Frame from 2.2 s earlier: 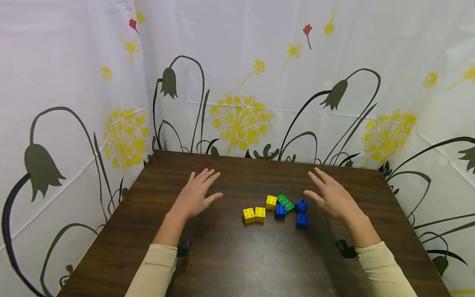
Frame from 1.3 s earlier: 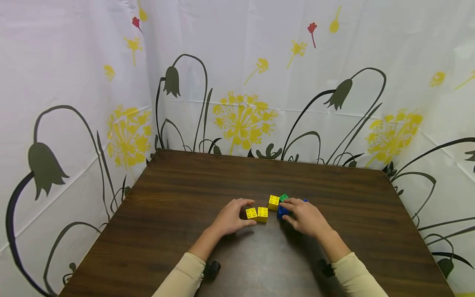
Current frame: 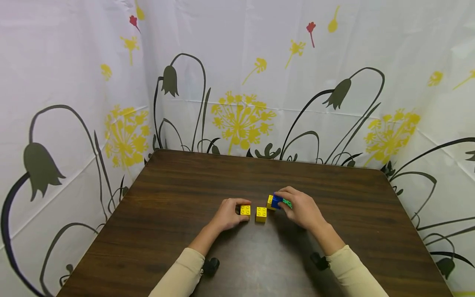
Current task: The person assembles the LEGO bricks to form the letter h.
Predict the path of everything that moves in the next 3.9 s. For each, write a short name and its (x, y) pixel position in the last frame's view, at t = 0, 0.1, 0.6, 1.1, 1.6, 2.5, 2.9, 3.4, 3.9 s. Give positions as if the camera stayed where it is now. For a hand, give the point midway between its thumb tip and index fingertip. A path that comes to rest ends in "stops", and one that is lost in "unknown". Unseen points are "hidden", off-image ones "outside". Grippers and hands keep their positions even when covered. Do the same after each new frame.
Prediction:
blue square brick: (276, 202) (272, 202) (251, 205) (245, 207) stops
right hand: (266, 199) (263, 198) (241, 202) (236, 204) (236, 204) (236, 205) (235, 206) (237, 205) (261, 204)

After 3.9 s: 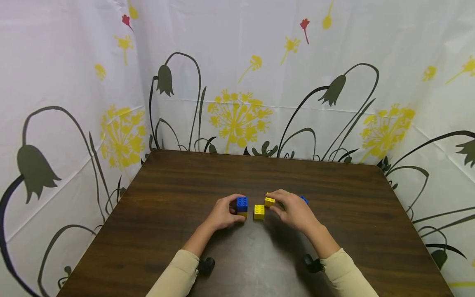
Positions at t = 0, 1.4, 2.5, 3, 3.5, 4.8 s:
blue square brick: (242, 204) (245, 193) stops
blue square brick: hidden (301, 217) (288, 213) (265, 204) (260, 207) (260, 208)
left hand: (236, 206) (249, 208) (253, 211) stops
right hand: (258, 201) (290, 216) (277, 208) (255, 202) (250, 203) (250, 204)

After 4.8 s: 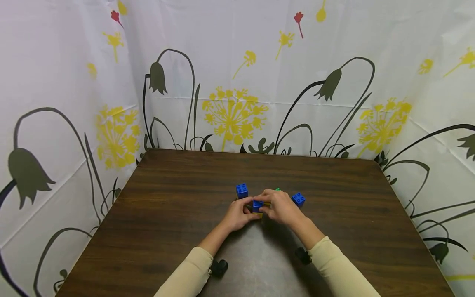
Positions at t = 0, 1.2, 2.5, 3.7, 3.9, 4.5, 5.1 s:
yellow square brick: hidden hidden (242, 201) (243, 211) stops
blue square brick: (242, 191) (242, 191) (242, 191) (244, 200) (242, 202) stops
green rectangular brick: (279, 190) (279, 190) (279, 195) (275, 184) (260, 187) (248, 196) (246, 196)
left hand: (250, 206) (250, 205) (231, 187) (239, 198) stops
right hand: (247, 202) (247, 202) (267, 196) (263, 186) (251, 189) (239, 199) (237, 199)

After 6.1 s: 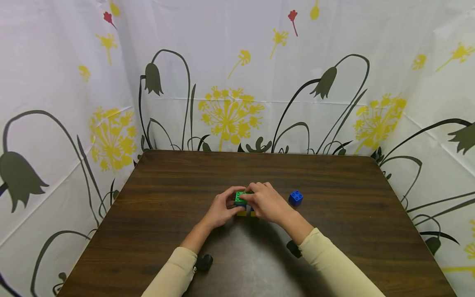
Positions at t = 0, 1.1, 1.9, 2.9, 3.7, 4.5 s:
right hand: (235, 199) (244, 200) (245, 201) (245, 201) (256, 192) (254, 196)

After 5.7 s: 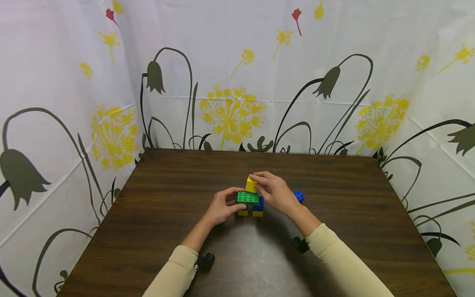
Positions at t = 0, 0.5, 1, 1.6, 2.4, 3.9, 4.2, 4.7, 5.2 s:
yellow square brick: (252, 185) (244, 190) stops
right hand: (243, 180) (235, 186) (233, 189) (233, 192) (233, 192) (234, 193) (234, 193) (243, 190) (280, 188)

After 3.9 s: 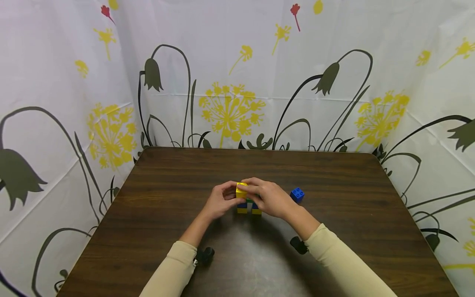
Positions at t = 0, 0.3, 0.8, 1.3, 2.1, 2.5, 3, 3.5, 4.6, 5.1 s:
blue square brick: (297, 195) (297, 195) (297, 195) (297, 195) (296, 195) (292, 191) (269, 180) (249, 178) (242, 184) (243, 183)
right hand: (233, 191) (234, 191) (242, 187) (279, 185) (284, 192) (280, 186) (258, 176) (238, 174) (230, 182) (230, 183)

